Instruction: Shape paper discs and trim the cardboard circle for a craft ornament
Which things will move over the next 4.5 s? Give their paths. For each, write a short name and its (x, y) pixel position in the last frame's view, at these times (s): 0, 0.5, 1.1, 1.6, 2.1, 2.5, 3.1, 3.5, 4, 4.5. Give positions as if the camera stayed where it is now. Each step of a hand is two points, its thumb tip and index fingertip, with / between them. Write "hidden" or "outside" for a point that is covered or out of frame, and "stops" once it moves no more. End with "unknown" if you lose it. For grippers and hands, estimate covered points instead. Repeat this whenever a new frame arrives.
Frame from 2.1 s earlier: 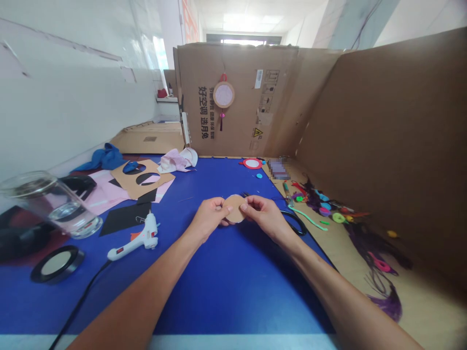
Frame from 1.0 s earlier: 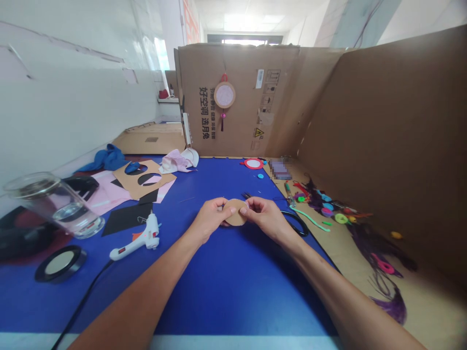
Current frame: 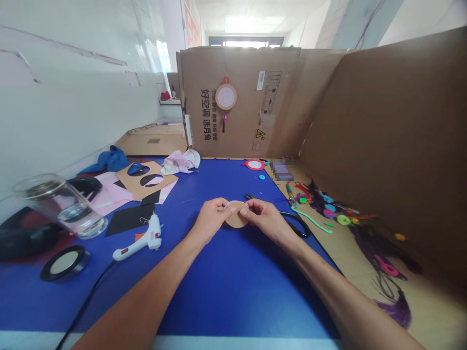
brown cardboard circle: (236, 216) (236, 217) (233, 221) (230, 241) stops
pink paper disc: (236, 202) (235, 203) (227, 202) (229, 203) (240, 210) (253, 202) (239, 213) (221, 199) stops
left hand: (238, 208)/(232, 211) (235, 204)/(233, 208) (226, 196)/(223, 200) (229, 198)/(226, 192) (230, 205)/(231, 200) (237, 243)/(231, 226) (239, 216)/(235, 197) (224, 196)/(220, 197) stops
right hand: (240, 210)/(243, 213) (238, 214)/(246, 217) (236, 219)/(243, 220) (239, 211)/(240, 209) (245, 204)/(251, 208) (252, 197)/(257, 203) (245, 211)/(247, 212) (238, 218)/(240, 218) (226, 251)/(233, 231) (226, 258)/(231, 231)

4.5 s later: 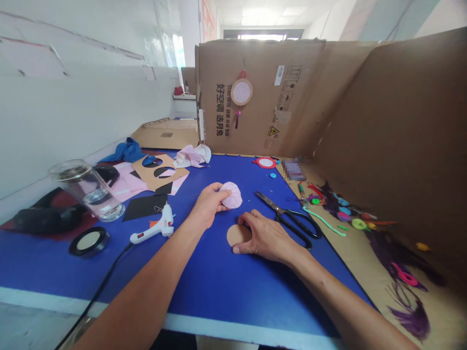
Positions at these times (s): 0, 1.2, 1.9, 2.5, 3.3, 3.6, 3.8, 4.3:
brown cardboard circle: (238, 237) (242, 242) (244, 243) (246, 245) (246, 243) (247, 242) (246, 237) (245, 217)
pink paper disc: (231, 195) (232, 197) (233, 200) (234, 210) stops
left hand: (234, 193)/(228, 192) (233, 194)/(227, 194) (236, 197)/(230, 197) (247, 249)/(240, 239) (246, 253)/(239, 237) (242, 246)/(240, 236) (246, 232)/(241, 225) (245, 206)/(238, 211)
right hand: (235, 251)/(240, 226) (239, 260)/(239, 229) (246, 262)/(237, 228) (251, 218)/(252, 213) (248, 230)/(248, 218) (248, 235)/(245, 219) (250, 230)/(247, 215) (253, 213)/(254, 198)

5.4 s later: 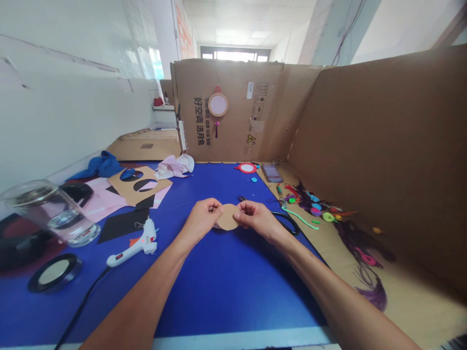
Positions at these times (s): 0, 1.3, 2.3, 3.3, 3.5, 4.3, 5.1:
brown cardboard circle: (228, 217) (236, 208) (243, 214) (236, 244) (231, 252) stops
pink paper disc: (218, 218) (218, 218) (223, 219) (221, 217) (219, 212) (233, 219) (227, 214)
left hand: (224, 209)/(223, 212) (215, 201)/(217, 200) (217, 227)/(221, 230) (217, 221)/(219, 223) (220, 209)/(217, 212) (229, 207)/(226, 209) (229, 214)/(231, 206)
right hand: (231, 215)/(237, 214) (241, 203)/(245, 208) (244, 210)/(249, 211) (233, 238)/(240, 238) (231, 232)/(237, 234) (235, 213)/(240, 214) (238, 210)/(236, 204)

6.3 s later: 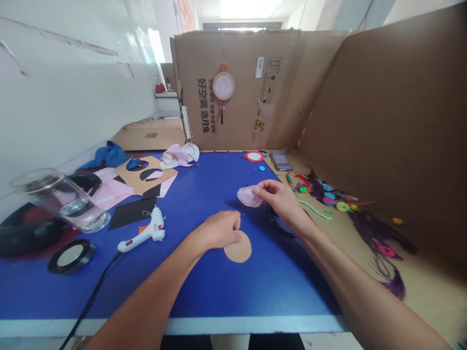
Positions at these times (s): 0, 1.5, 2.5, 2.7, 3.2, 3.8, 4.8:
pink paper disc: (250, 196) (240, 210) (237, 204) (237, 204) (237, 205) (236, 204) (236, 199)
left hand: (237, 237)/(236, 232) (238, 210)/(236, 197) (237, 198)/(233, 195) (236, 196)/(232, 195) (236, 195)/(232, 197) (237, 195)/(231, 199) (233, 191)/(229, 197)
right hand: (253, 188)/(256, 191) (241, 202)/(245, 204) stops

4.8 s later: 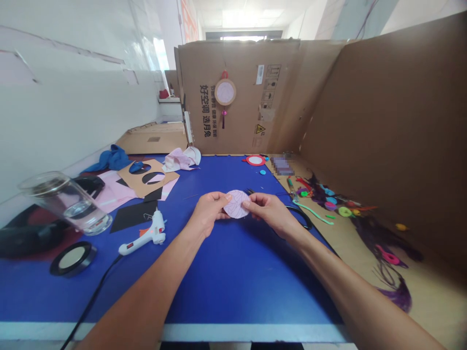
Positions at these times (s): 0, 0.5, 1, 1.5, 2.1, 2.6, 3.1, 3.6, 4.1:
brown cardboard circle: hidden hidden (234, 202) (233, 200) (240, 204) (245, 210) (244, 212) (245, 208) (245, 204)
left hand: (234, 195)/(230, 201) (234, 194)/(230, 201) (225, 189)/(241, 205) (232, 200)/(230, 199) (242, 204)/(240, 201) (244, 209)/(250, 197) (245, 208)/(246, 201) (242, 203)/(241, 204) (233, 199)/(232, 199)
right hand: (241, 203)/(246, 208) (241, 206)/(245, 208) (249, 203)/(245, 205) (253, 201)/(242, 199) (245, 198)/(248, 201) (243, 207)/(242, 193) (243, 204)/(244, 200) (246, 200)/(249, 200) (247, 198)/(251, 200)

